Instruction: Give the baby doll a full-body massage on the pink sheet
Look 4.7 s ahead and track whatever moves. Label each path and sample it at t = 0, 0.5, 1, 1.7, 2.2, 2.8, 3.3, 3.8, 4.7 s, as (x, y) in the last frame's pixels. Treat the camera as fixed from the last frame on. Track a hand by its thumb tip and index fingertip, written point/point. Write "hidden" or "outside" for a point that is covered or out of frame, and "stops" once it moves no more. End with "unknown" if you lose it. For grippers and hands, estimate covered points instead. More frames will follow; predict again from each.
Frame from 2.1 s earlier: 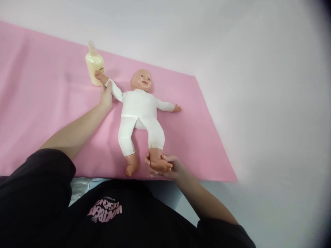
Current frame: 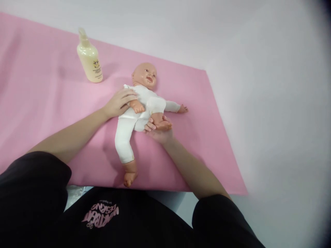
left hand: (134, 107)/(137, 99) (103, 74)/(101, 73) unknown
right hand: (162, 115)/(156, 121) (168, 166)/(152, 165) (173, 135)/(158, 138) (163, 156)/(148, 156) (169, 146)/(153, 148) (156, 122)/(145, 125) (162, 168)/(146, 163) (164, 121)/(152, 125) (166, 169)/(146, 168)

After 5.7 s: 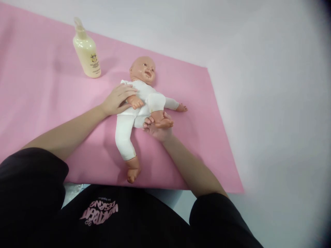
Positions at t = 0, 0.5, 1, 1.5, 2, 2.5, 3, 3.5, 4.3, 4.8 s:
left hand: (135, 109)/(137, 96) (92, 70)/(97, 68) (125, 93)/(125, 81) (130, 99)/(132, 87) unknown
right hand: (162, 107)/(154, 121) (167, 159)/(145, 160) (170, 126)/(154, 129) (160, 126)/(144, 129) (163, 166)/(144, 164) (158, 116)/(147, 123) (158, 125)/(144, 132) (163, 164)/(147, 161) (156, 109)/(147, 121) (165, 160)/(148, 160)

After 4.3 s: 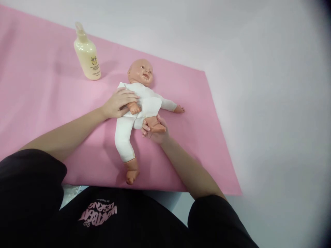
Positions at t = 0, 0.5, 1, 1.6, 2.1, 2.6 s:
left hand: (134, 110)/(138, 103) (105, 74)/(102, 71) (116, 84)/(112, 75) (131, 105)/(134, 96) (102, 73)/(97, 72) (125, 97)/(124, 83)
right hand: (155, 111)/(146, 123) (163, 162)/(146, 162) (170, 140)/(153, 143) (158, 122)/(145, 126) (159, 165)/(139, 164) (166, 131)/(151, 134)

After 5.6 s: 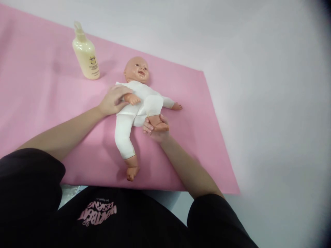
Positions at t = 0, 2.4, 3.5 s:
left hand: (131, 104)/(133, 95) (97, 76)/(103, 73) (124, 95)/(126, 83)
right hand: (158, 112)/(150, 121) (156, 159)/(138, 159) (166, 136)/(147, 142)

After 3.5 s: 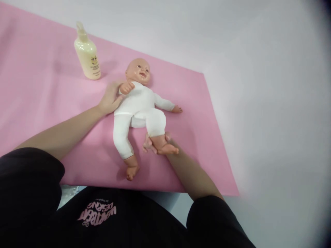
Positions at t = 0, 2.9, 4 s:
left hand: (125, 96)/(127, 84) (134, 103)/(134, 90) unknown
right hand: (166, 137)/(147, 143) (161, 125)/(146, 131) (153, 138)/(135, 140)

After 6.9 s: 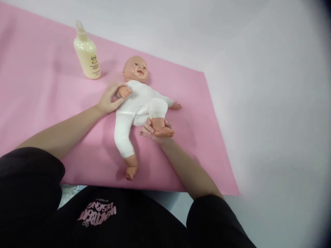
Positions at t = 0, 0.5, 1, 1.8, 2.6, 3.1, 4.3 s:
left hand: (127, 100)/(126, 88) (129, 109)/(133, 101) (120, 89)/(121, 79) (94, 70)/(95, 68) (115, 85)/(116, 76) (128, 110)/(133, 101) (102, 72)/(104, 73)
right hand: (166, 120)/(151, 125) (155, 114)/(145, 117) (156, 126)/(139, 128) (151, 157)/(133, 157) (161, 141)/(143, 148) (157, 112)/(148, 120) (156, 156)/(138, 149)

